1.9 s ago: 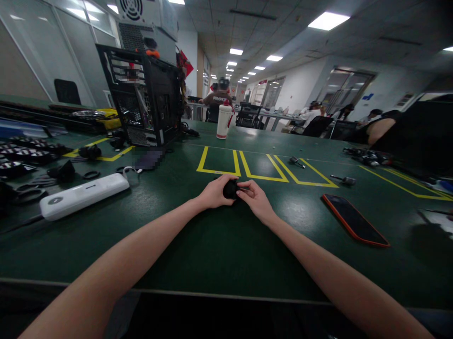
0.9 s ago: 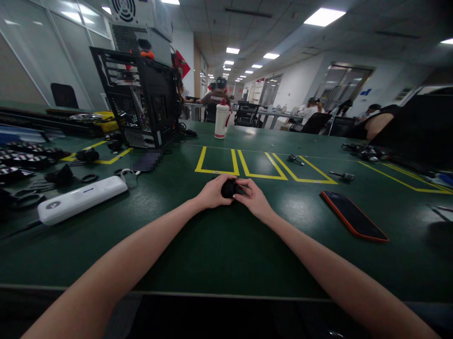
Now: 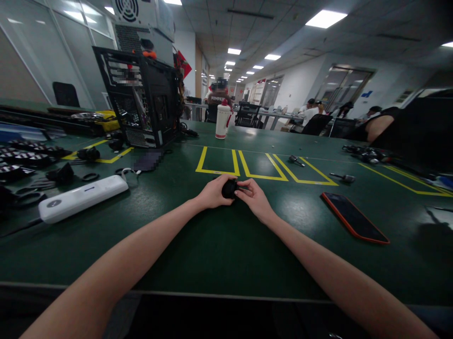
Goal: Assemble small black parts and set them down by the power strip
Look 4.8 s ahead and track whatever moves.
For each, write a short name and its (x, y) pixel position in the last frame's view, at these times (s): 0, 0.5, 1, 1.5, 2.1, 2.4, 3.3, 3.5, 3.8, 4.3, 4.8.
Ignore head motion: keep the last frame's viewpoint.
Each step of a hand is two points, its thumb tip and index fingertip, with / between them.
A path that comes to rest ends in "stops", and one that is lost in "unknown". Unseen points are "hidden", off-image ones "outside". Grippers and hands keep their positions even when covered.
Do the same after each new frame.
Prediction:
left hand: (233, 200)/(237, 180) (232, 200)/(237, 180) (232, 200)/(237, 180) (232, 201)/(238, 181) (233, 199)/(237, 179) (231, 193)/(230, 175) (231, 192)/(231, 175) (235, 193)/(234, 174) (237, 193)/(233, 173) stops

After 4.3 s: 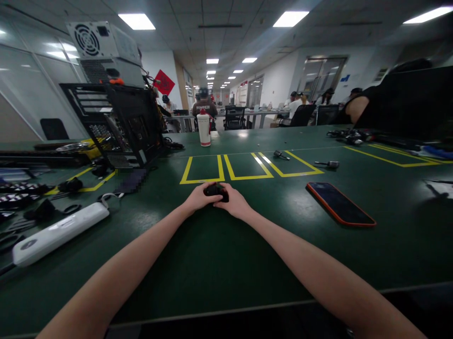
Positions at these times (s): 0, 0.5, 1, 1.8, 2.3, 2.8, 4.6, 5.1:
round black plastic part: (215, 191) (216, 193) (217, 204) (159, 253) (69, 329) (53, 272) hidden hidden
round black plastic part: hidden hidden hidden hidden hidden hidden (54, 267) (199, 201)
left hand: (221, 198)/(218, 183) (220, 199)/(216, 181) (221, 215)/(223, 193) unknown
right hand: (215, 205)/(219, 185) (225, 202)/(228, 191) (232, 210)/(231, 199) unknown

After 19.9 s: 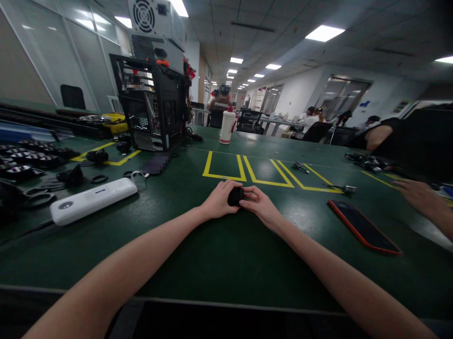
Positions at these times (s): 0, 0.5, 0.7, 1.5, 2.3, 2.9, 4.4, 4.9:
right hand: (242, 202)/(243, 191) (243, 202)/(242, 191) (244, 199)/(243, 191) (247, 199)/(248, 187) (250, 196)/(248, 186) (247, 200)/(247, 188) stops

